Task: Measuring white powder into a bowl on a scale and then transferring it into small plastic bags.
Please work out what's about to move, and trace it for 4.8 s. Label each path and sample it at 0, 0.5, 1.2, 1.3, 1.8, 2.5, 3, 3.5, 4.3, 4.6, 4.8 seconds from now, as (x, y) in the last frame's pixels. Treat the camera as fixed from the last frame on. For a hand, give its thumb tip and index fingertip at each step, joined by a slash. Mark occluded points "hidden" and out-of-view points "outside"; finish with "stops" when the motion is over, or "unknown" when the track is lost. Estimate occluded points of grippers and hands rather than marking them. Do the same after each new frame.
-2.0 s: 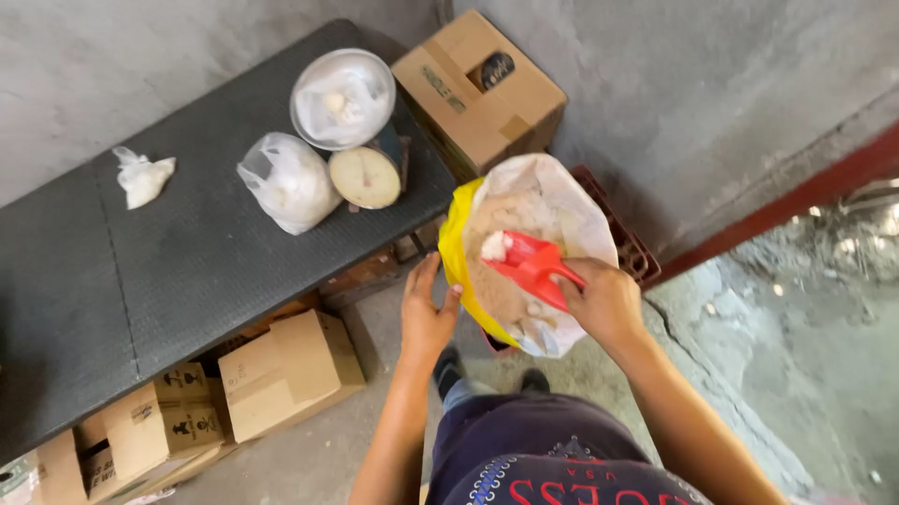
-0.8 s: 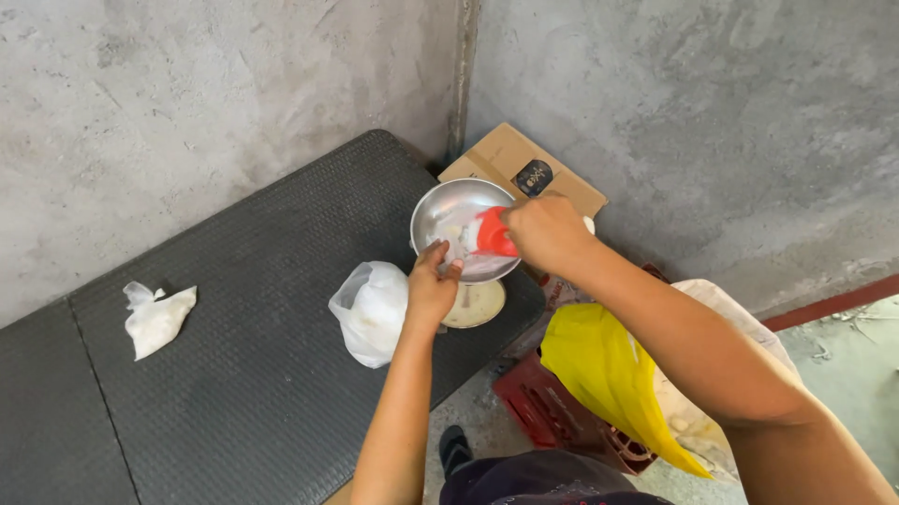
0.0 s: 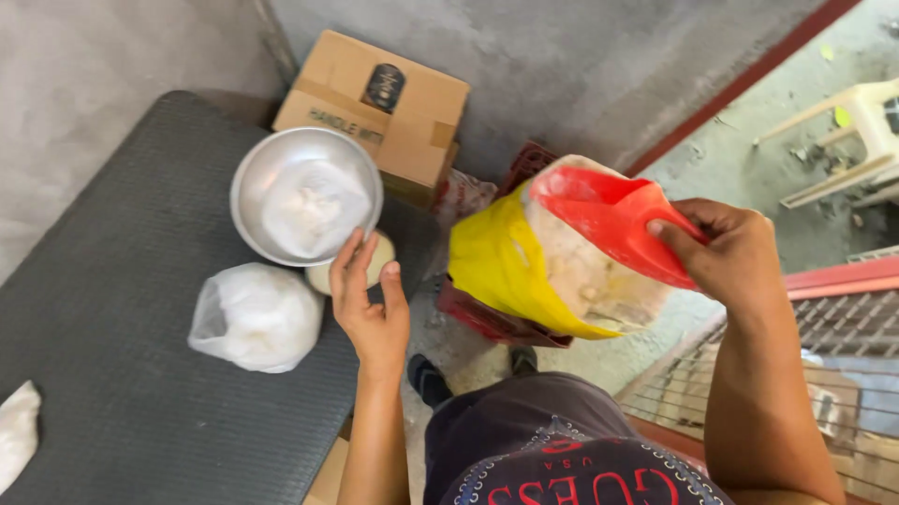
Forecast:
red plastic scoop: (621, 222) (654, 149) (654, 149) (654, 149) (654, 149) (618, 239) (658, 285) (590, 282) (628, 266) (642, 254) (626, 245)
yellow and white sack of powder: (555, 255) (555, 255) (547, 200) (548, 205) (559, 237) (549, 231) stops
left hand: (390, 262)/(374, 236) (552, 266)/(505, 242) (480, 165)/(474, 165) (468, 179)/(466, 184) (501, 209)/(490, 217) (523, 303)/(527, 302) (532, 309)/(527, 269) (506, 293)/(514, 282) (520, 300)/(511, 262) (527, 304)/(511, 261) (532, 308)/(513, 263)
right hand: (657, 226)/(663, 215) (663, 235)/(679, 203) (654, 197)/(650, 200) (659, 215)/(651, 220) (645, 278)/(650, 295) (593, 260)/(589, 241) (625, 279)/(630, 270) (576, 280)/(585, 262) (607, 268)/(612, 258) (610, 267)/(620, 260) (598, 264)/(602, 260)

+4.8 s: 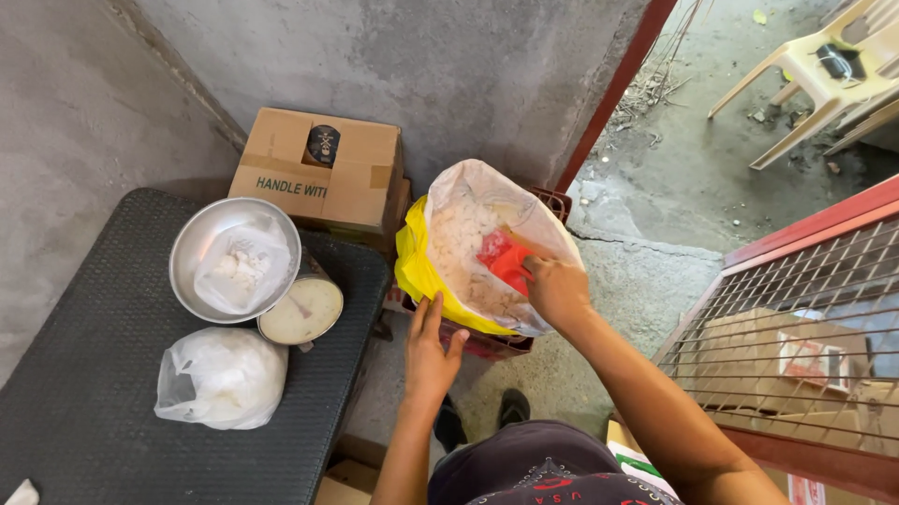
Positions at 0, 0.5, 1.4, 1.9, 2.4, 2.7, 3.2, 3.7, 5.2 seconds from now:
red plastic scoop: (508, 261) (495, 258) (486, 303) (254, 301) (148, 284) (134, 285) (326, 278) (618, 290) (490, 259)
left hand: (465, 333)/(437, 293) (464, 325)/(436, 287) (411, 340)/(376, 307) (222, 325)/(179, 304) (229, 302)/(195, 278) (214, 310)/(167, 283) (247, 327)/(201, 301) (462, 322)/(437, 292) (474, 329)/(445, 298)
right hand: (527, 276)/(530, 271) (512, 277)/(513, 260) (519, 294)/(525, 280) (347, 270)/(355, 254) (238, 252)/(233, 248) (261, 253)/(251, 239) (422, 251)/(425, 248) (615, 289)/(615, 288) (512, 289)/(511, 271)

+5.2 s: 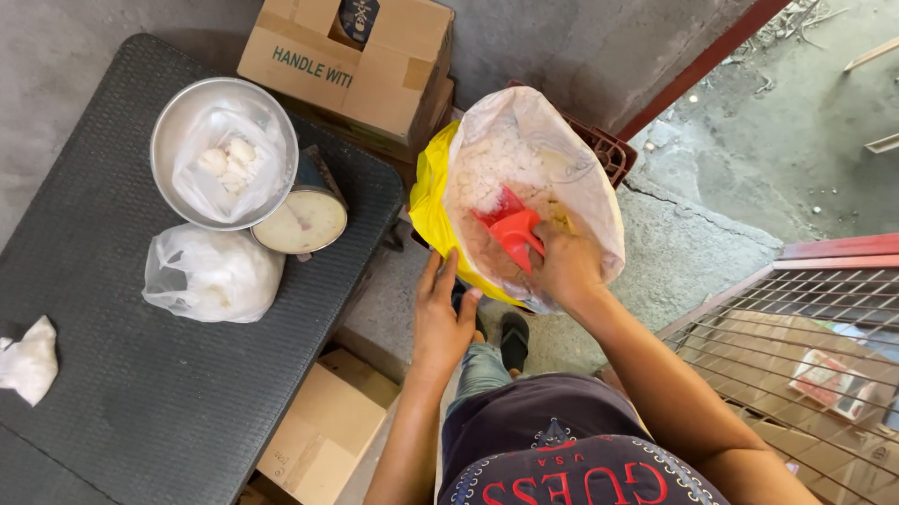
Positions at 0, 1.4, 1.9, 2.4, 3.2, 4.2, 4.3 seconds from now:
red plastic scoop: (513, 229) (255, 198) (193, 168) (238, 163) (570, 261) (511, 209) (502, 213)
left hand: (477, 292)/(453, 251) (227, 231)/(192, 201) (216, 205)/(206, 179) (190, 244)/(167, 212) (440, 289)/(419, 250) (457, 270)/(429, 223) (453, 268)/(428, 225)
right hand: (532, 252)/(537, 230) (286, 201)/(290, 171) (202, 156)/(210, 151) (272, 165)/(265, 139) (596, 280)/(610, 264) (532, 233)/(533, 214) (526, 235)/(528, 217)

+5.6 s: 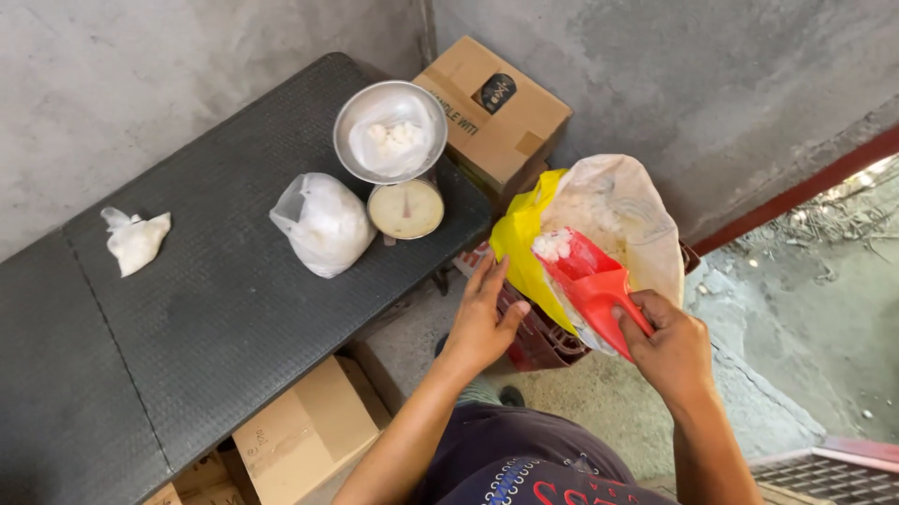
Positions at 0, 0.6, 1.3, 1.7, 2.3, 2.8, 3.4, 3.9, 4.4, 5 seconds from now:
red plastic scoop: (590, 286) (443, 163) (375, 109) (430, 118) (600, 267) (585, 277) (594, 297) (570, 286) (562, 260) (554, 251)
left hand: (525, 304)/(504, 256) (374, 182)/(357, 155) (355, 143)/(357, 131) (350, 152)/(344, 127) (531, 280)/(521, 238) (519, 294)/(501, 259) (520, 290)/(512, 260) (512, 272)/(501, 233) stops
right hand: (619, 312)/(629, 302) (471, 178)/(481, 168) (393, 115)/(393, 110) (452, 133)/(460, 120) (619, 288)/(630, 286) (609, 287)/(611, 289) (607, 305)/(604, 307) (586, 299)/(593, 288) (575, 282)/(583, 271) (563, 270)/(571, 256)

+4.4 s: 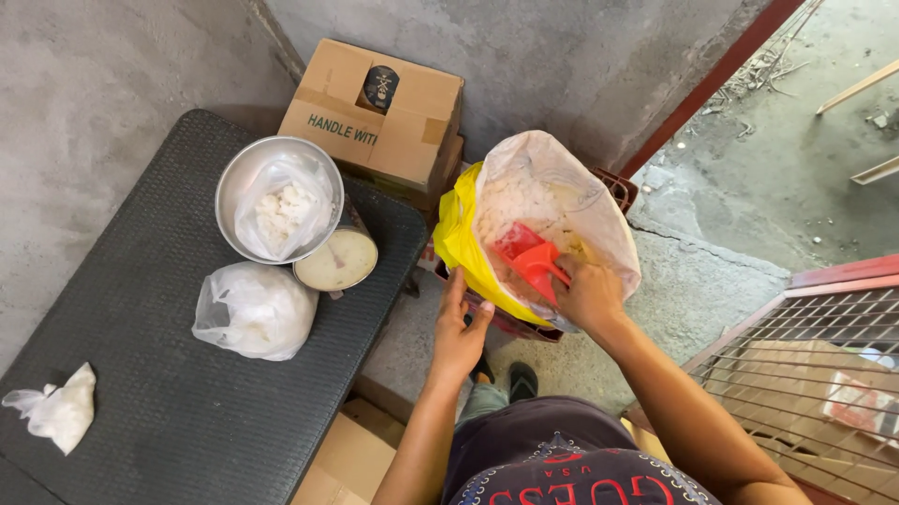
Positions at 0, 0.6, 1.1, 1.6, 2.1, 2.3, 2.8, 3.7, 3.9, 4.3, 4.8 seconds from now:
red plastic scoop: (531, 261) (519, 255) (527, 257) (552, 265) (481, 263) (380, 233) (260, 213) (500, 200) (555, 240) (550, 241) (529, 213)
left hand: (490, 303)/(459, 266) (494, 303)/(465, 266) (501, 306)/(470, 270) (495, 309)/(458, 279) (406, 291)/(362, 263) (310, 279)/(261, 258) (275, 248)/(250, 222) (346, 251)/(327, 219) (435, 258)/(418, 223) (468, 270)/(450, 234) (476, 259)/(461, 224)
right hand: (553, 278)/(555, 262) (537, 271)/(538, 252) (554, 275)/(553, 257) (585, 287)/(589, 271) (522, 274)/(526, 257) (421, 241)/(423, 224) (277, 210)/(271, 196) (532, 219)/(540, 213) (582, 254)/(587, 246) (570, 259)/(577, 248) (548, 237)/(540, 218)

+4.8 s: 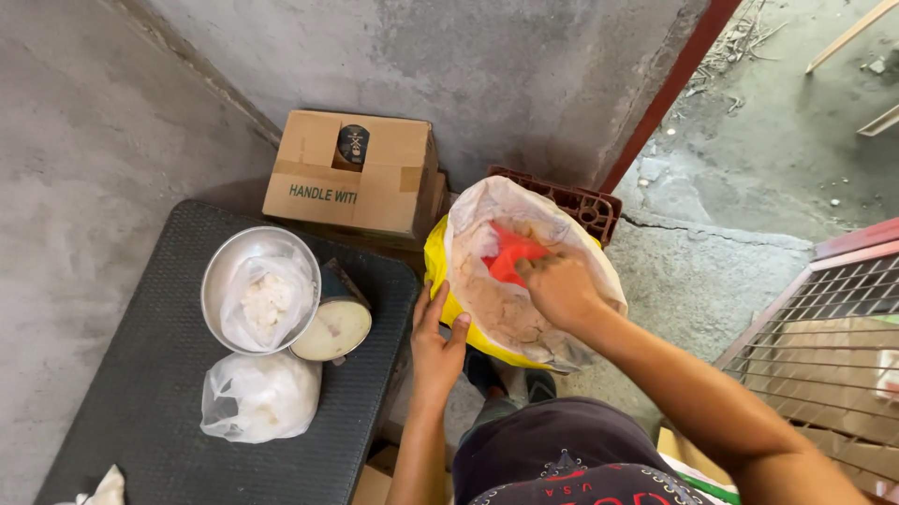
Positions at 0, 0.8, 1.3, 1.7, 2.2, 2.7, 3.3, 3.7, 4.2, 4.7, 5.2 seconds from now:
red plastic scoop: (513, 257) (475, 241) (530, 270) (515, 293) (577, 312) (537, 311) (545, 284) (526, 287) (516, 286) (540, 296) (454, 315)
left hand: (466, 316)/(445, 284) (458, 310)/(446, 285) (465, 320)/(447, 287) (494, 348)/(456, 311) (507, 349)/(466, 317) (517, 365)/(472, 327) (520, 368)/(476, 328) (519, 370)/(476, 330) (514, 372)/(475, 332) (516, 366)/(475, 326) (382, 367)/(333, 345)
right hand: (536, 278)/(525, 260) (499, 270)/(503, 263) (567, 277)/(558, 273) (540, 302)/(550, 282) (598, 320)/(606, 307) (552, 330)/(562, 309) (567, 298)/(568, 284) (549, 305)/(550, 290) (544, 303)/(540, 285) (570, 314)/(577, 301) (495, 324)/(500, 306)

